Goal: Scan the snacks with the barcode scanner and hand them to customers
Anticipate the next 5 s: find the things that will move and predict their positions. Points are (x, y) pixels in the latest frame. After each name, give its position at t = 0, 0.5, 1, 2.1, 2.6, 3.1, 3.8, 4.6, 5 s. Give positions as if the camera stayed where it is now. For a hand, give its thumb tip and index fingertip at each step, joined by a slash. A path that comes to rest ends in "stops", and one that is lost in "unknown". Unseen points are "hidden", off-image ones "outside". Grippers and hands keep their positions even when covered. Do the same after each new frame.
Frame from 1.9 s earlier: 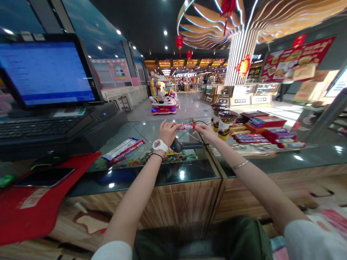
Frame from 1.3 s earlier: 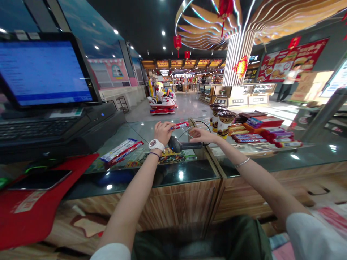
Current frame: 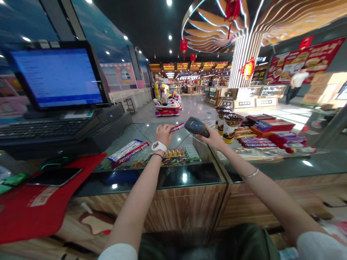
black barcode scanner: (197, 128) (195, 132) (195, 132) (190, 147) stops
red and white snack stick: (176, 128) (175, 129) (175, 129) (181, 129) (198, 132) (228, 138) (259, 134) (254, 136) (255, 138)
left hand: (173, 132)/(175, 128) (170, 132)/(173, 129) (171, 133)/(174, 129) (177, 132)/(179, 129) (196, 134)/(198, 132) (226, 142)/(226, 140) (250, 136)/(254, 137) (246, 138)/(253, 137) (250, 139)/(253, 139)
right hand: (198, 136)/(198, 128) (197, 140)/(196, 132) (197, 140)/(196, 134) (192, 144)/(190, 139) (204, 136)/(200, 131) (231, 142)/(227, 138) (268, 138)/(260, 136) (259, 140)/(254, 135) (260, 140)/(255, 134)

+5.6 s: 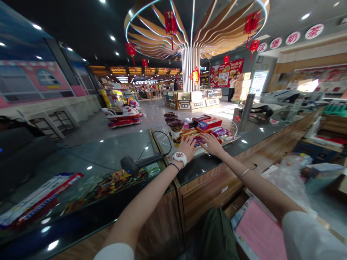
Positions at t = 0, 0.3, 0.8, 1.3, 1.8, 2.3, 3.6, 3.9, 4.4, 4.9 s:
red snack stick: (51, 196) (51, 196) (51, 196) (51, 196) (51, 196) (51, 196) (115, 159) (133, 151) (141, 144) (139, 147)
left hand: (196, 148)/(197, 140) (181, 150)/(182, 140) (130, 171)/(130, 158) (79, 195)/(77, 183) (59, 209)/(57, 195) (65, 211)/(63, 197) (100, 171)/(109, 161) (121, 159)/(128, 152) (133, 150)/(137, 141) (129, 152)/(136, 145)
right hand: (201, 142)/(199, 136) (190, 144)/(187, 135) (144, 164)/(137, 152) (96, 190)/(85, 180) (78, 203)/(63, 198) (83, 204)/(71, 196) (124, 166)/(111, 157) (137, 154)/(131, 149) (143, 146)/(140, 143) (140, 151)/(136, 146)

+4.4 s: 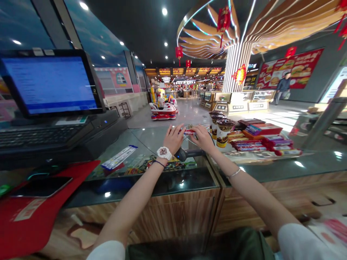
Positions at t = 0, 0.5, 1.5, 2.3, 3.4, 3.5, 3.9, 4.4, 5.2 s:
black barcode scanner: (185, 154) (185, 154) (185, 154) (185, 154) (185, 154) (185, 150) (190, 134) (188, 138) (186, 141)
red snack stick: (188, 133) (185, 136) (186, 137) (181, 137) (173, 135) (172, 135) (168, 134) stops
left hand: (182, 136)/(186, 130) (179, 138)/(184, 133) (178, 139)/(182, 136) (175, 138)/(178, 137) (167, 137)/(171, 136) (167, 137)/(170, 136) (163, 138)/(166, 135) stops
right hand: (191, 135)/(188, 132) (187, 139)/(185, 134) (189, 138)/(189, 132) (191, 135)/(190, 136) (191, 158)/(184, 152) (190, 156)/(185, 150) (191, 141)/(191, 137) (188, 144)/(192, 145) (189, 148)/(189, 143)

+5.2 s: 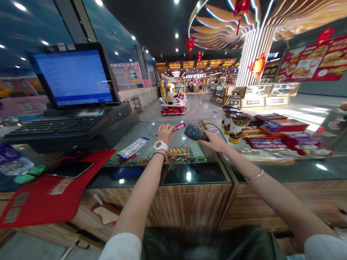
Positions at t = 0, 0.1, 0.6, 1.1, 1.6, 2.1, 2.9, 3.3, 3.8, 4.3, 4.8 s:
black barcode scanner: (197, 134) (196, 135) (192, 145) (194, 144) stops
red snack stick: (177, 127) (177, 127) (179, 128) (183, 127) (209, 134) (238, 140) (268, 137) (263, 137) (264, 137) (266, 137) hidden
left hand: (173, 131)/(175, 129) (173, 131)/(175, 129) (175, 131)/(177, 129) (178, 131)/(181, 128) (204, 137)/(207, 135) (231, 143)/(236, 141) (257, 139)/(259, 140) (253, 139)/(257, 140) (252, 140)/(261, 139) (257, 142)/(263, 140) (244, 145)/(250, 137)
right hand: (199, 141)/(199, 136) (199, 143)/(196, 135) (197, 152)/(192, 141) (196, 144)/(193, 136) (214, 142)/(209, 132) (248, 144)/(240, 139) (281, 138)/(276, 134) (275, 138)/(271, 136) (277, 140)/(271, 136) (275, 140)/(271, 133) (255, 143)/(252, 133)

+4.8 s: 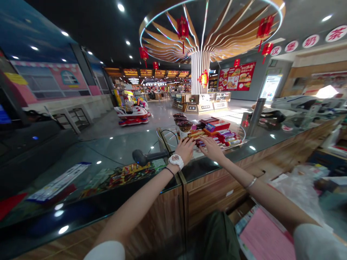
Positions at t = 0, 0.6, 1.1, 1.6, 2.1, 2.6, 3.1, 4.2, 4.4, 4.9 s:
white and blue snack stick: (60, 181) (60, 181) (60, 181) (60, 181) (70, 186) (72, 185) (95, 171) (149, 141) stops
left hand: (193, 150)/(197, 143) (135, 165)/(139, 155) (77, 190)/(81, 177) (63, 195)/(64, 185) (68, 198)/(73, 194) (68, 197)/(72, 190) (86, 181)/(91, 176) (144, 146)/(149, 143) (142, 147)/(146, 145) (142, 148)/(146, 146)
right hand: (200, 147)/(198, 139) (147, 162)/(140, 151) (98, 185)/(84, 173) (81, 194)/(70, 183) (81, 196)/(79, 186) (82, 196)/(75, 185) (108, 170)/(96, 161) (151, 143)/(148, 140) stops

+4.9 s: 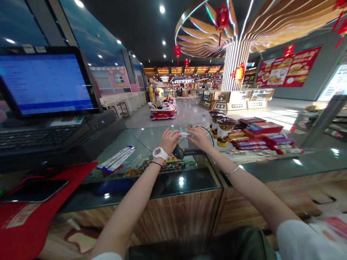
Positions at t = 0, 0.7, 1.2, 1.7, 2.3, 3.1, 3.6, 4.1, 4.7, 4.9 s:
black barcode scanner: (183, 152) (183, 152) (182, 152) (181, 151) (189, 135) (187, 138) (184, 144) (182, 151) (190, 153) (190, 153)
white and blue snack stick: (184, 134) (180, 131) (179, 133) (176, 132) (173, 131) (172, 134) (173, 132) (176, 132) (187, 132) (197, 135)
left hand: (178, 139)/(182, 137) (170, 136)/(173, 136) (170, 137)/(174, 137) (167, 136)/(171, 136) (165, 137)/(168, 136) (164, 139)/(168, 138) (166, 138)/(169, 137) (168, 137)/(171, 136) (180, 137)/(183, 136) (193, 139)/(196, 138)
right hand: (187, 138)/(184, 133) (189, 143)/(189, 134) (189, 160)/(184, 150) (189, 156)/(182, 146) (191, 141)/(192, 136) (190, 143)/(193, 142) (190, 151)/(186, 143) (188, 157)/(183, 149) (196, 140)/(191, 136) (206, 141)/(201, 135)

